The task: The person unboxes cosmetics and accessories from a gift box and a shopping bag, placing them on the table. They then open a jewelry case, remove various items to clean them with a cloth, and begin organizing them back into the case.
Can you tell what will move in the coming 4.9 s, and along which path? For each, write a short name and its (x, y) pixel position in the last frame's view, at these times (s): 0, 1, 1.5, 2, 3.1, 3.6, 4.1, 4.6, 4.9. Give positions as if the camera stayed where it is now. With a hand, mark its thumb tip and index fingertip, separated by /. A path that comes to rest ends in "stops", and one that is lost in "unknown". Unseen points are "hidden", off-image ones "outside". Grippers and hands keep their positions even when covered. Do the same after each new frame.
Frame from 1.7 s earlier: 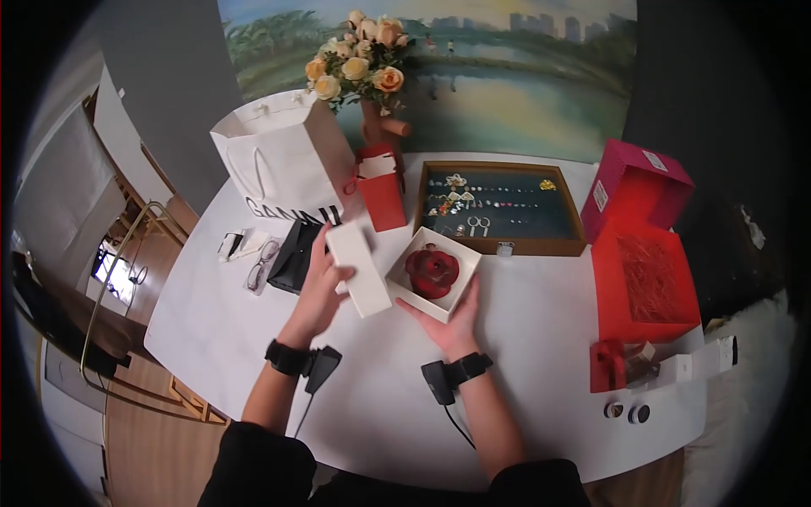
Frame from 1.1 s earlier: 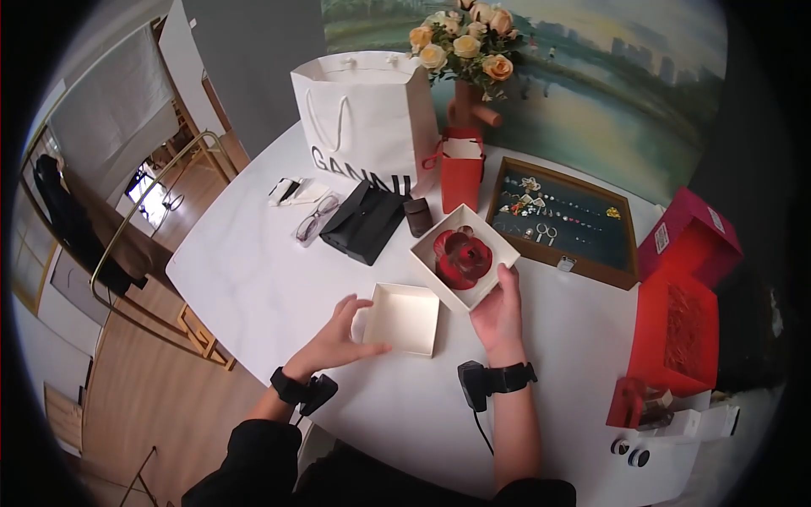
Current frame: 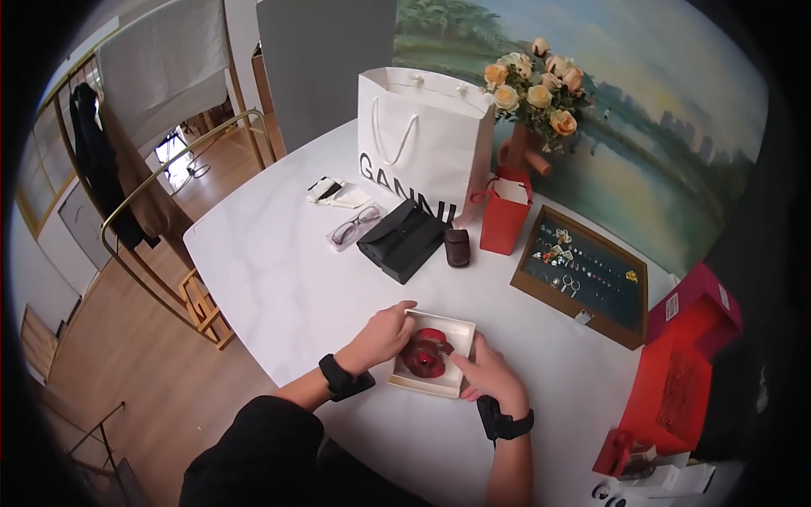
white square box lid: (424, 388) (476, 314) stops
white box with red flower: (431, 352) (467, 248) stops
white GANNI shopping bag: (422, 146) (405, 133) (370, 149) (372, 157) (376, 150) (376, 154) (369, 160) (368, 153) (371, 151)
maroon box in clear plastic wrap: hidden (303, 96) (303, 96) (399, 170) (218, 202) (220, 177) stops
white carton with yellow stripe: hidden (334, 140) (334, 140) (334, 140) (334, 140) (334, 140) (384, 159) (375, 160) (367, 146)
left hand: (410, 315)/(409, 300) (387, 155)/(387, 145) (374, 166)/(369, 153) (421, 162)/(418, 163) (242, 195)/(242, 182) (349, 131)/(353, 128) (381, 164)/(378, 154) (401, 173)/(373, 144) (395, 166)/(382, 133)
right hand: (454, 358)/(466, 333) (462, 176)/(484, 170) (419, 192)/(446, 162) (415, 205)/(448, 174) (425, 175)/(445, 162) (415, 182)/(452, 157) (411, 186)/(445, 164) (407, 180)/(444, 159) (411, 177)/(450, 158)

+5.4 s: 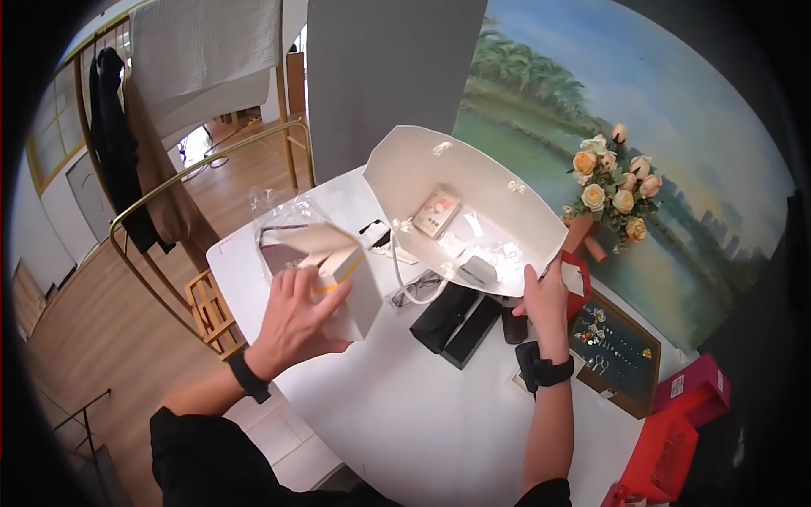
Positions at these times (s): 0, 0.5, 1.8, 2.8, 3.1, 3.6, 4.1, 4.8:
white box with red flower: (566, 365) (566, 365) (566, 365) (566, 365) (551, 372) (539, 356) (535, 343) (535, 343)
white GANNI shopping bag: (464, 215) (458, 222) (486, 206) (491, 216) stops
white carton with yellow stripe: (342, 285) (321, 293) (326, 304) stops
small gray jewelry case: (478, 271) (478, 271) (449, 208) (370, 335) (363, 338) stops
long black hard glasses case: (471, 332) (471, 332) (471, 332) (471, 332) (482, 325) (461, 371) (533, 430) (548, 446)
left hand: (337, 344)/(348, 285) (344, 328)/(357, 302) (443, 213)/(434, 192) (383, 364)/(379, 345) (472, 364)/(471, 338) (442, 402)/(438, 365) (497, 452)/(509, 422) (521, 456)/(531, 437)
right hand: (530, 268)/(555, 252) (520, 287)/(546, 256) (558, 234)/(577, 214) (522, 329)/(531, 321) (528, 404)/(542, 382) (530, 382)/(533, 373) (553, 417)/(554, 397) (563, 448)/(567, 440)

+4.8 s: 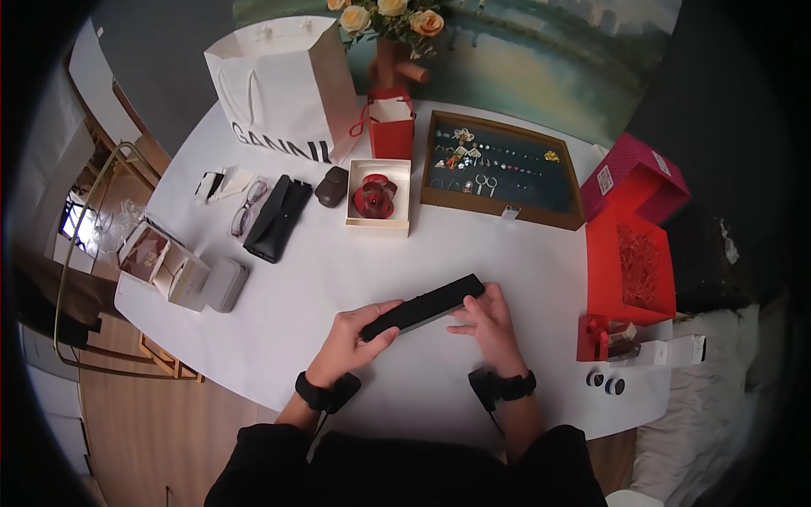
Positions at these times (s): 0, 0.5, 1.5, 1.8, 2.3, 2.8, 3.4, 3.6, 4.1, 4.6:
long black hard glasses case: (422, 308) (437, 329) (434, 359) (432, 351) (414, 338) (227, 343) (167, 330) (171, 328) (181, 322) (165, 339)
thin metal-framed eyeglasses: hidden hidden hidden (432, 364) (407, 367) (388, 297) (342, 268) (351, 277) (362, 267) (376, 251)
left hand: (395, 332)/(399, 304) (403, 344)/(406, 322) (405, 362)/(406, 342) (397, 335)/(392, 334) (369, 340)/(359, 346) (189, 360)/(194, 350) (168, 365)/(168, 357) (169, 364)/(165, 362) (180, 364)/(175, 364) (246, 236)/(228, 224)
right hand: (464, 300)/(471, 287) (478, 339)/(487, 306) (467, 369)/(476, 321) (483, 354)/(495, 335) (426, 364)/(427, 361) (388, 312)/(389, 312) (334, 284)/(339, 278) (342, 288)/(346, 284) (352, 280)/(352, 268) (358, 308)/(357, 290)

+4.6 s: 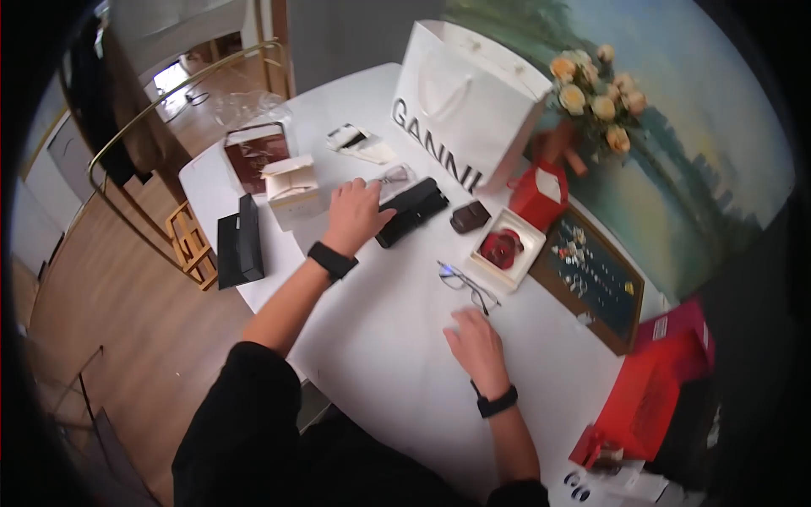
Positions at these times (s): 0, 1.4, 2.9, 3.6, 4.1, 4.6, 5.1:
long black hard glasses case: (239, 246) (242, 225) (258, 226) stops
black leather glasses pouch: (412, 212) (412, 212) (427, 299) (472, 300) (452, 306) (516, 299) (492, 294)
dark square sunglasses: hidden hidden hidden hidden hidden (425, 285) (445, 294)
left hand: (387, 211)/(376, 190) (228, 266)/(215, 250) (430, 304)/(429, 284) (449, 299)/(458, 294) (442, 323)/(439, 315) (403, 274)/(394, 254) (467, 290)/(466, 273)
right hand: (451, 331)/(460, 316) (445, 356)/(453, 335) (461, 276)/(450, 270) (513, 297)/(503, 285) (496, 300)/(477, 293) (561, 306)/(542, 292) (521, 299)/(512, 287)

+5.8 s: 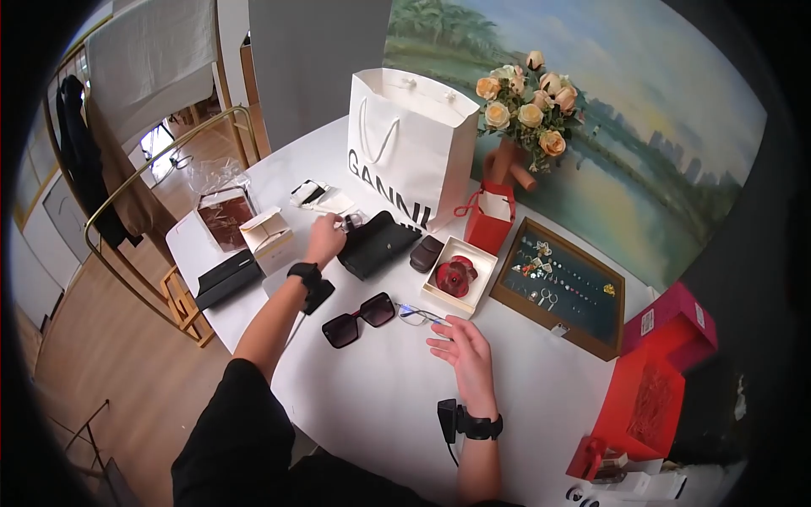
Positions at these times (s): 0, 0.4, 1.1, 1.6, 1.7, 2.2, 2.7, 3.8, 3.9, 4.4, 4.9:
small gray jewelry case: (275, 284) (275, 284) (275, 284) (275, 284) (275, 284) (275, 284) (275, 284) (294, 279) stops
clear plastic glasses case: (350, 222) (340, 217) (441, 332) (431, 332) (428, 334) (426, 338) (437, 349) (325, 286) stops
purple-framed eyeglasses: (350, 222) (340, 217) (441, 330) (427, 329) (428, 328) (374, 301) (355, 351) (346, 347) stops
left hand: (337, 230)/(337, 216) (338, 244)/(328, 227) (428, 353)/(424, 327) (407, 309)/(425, 296) (411, 326)/(417, 316) (373, 292)/(372, 304) (349, 348)/(341, 341) (287, 304)/(278, 277) (294, 311)/(284, 280) (340, 342)/(354, 318) (395, 354)/(403, 314)
right hand: (456, 325)/(445, 319) (457, 325)/(448, 319) (446, 327)/(436, 312) (449, 326)/(433, 308) (441, 326)/(424, 313) (451, 325)/(441, 317) (460, 321)/(449, 315) (402, 328)/(418, 311) (413, 318)/(431, 306) (467, 304)/(481, 291) (555, 330)/(564, 324)

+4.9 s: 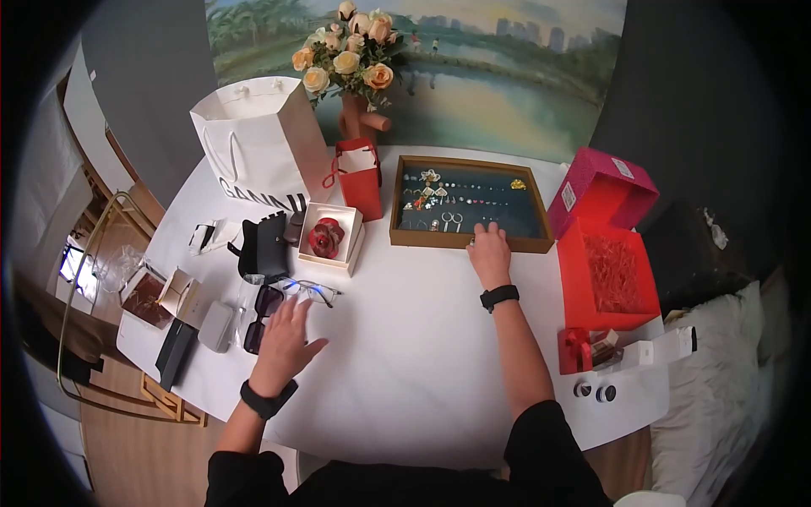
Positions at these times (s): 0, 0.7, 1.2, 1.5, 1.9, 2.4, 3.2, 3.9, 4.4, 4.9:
wooden jewelry case with glass lid: (469, 203) (461, 289) (462, 301) (463, 300) (465, 305) (471, 303) (459, 306) stops
silver hoop earrings: hidden (399, 337) (399, 337) (399, 337) (399, 337) (399, 337) (399, 337) (414, 353) (416, 353) (383, 390)
silver ring dangle earrings: (451, 222) (451, 222) (451, 222) (451, 222) (451, 222) (451, 222) (451, 222) (443, 344) (464, 353) (418, 429)
left hand: (321, 342)/(306, 302) (404, 355)/(398, 333) (393, 363)/(392, 348) (390, 366)/(393, 346) (380, 349)/(387, 334) (389, 140)/(383, 134) (386, 236)/(368, 213) (399, 344)/(397, 333) (404, 344)/(406, 336) (377, 381)/(380, 374)
right hand: (472, 246)/(478, 235) (466, 366)/(472, 345) (477, 353)/(465, 368) (472, 360)/(460, 378) (486, 343)/(471, 357) (462, 361)/(472, 347) (415, 356)/(452, 321) (433, 342)/(434, 331) (449, 341)/(449, 336) (407, 415)/(404, 411)

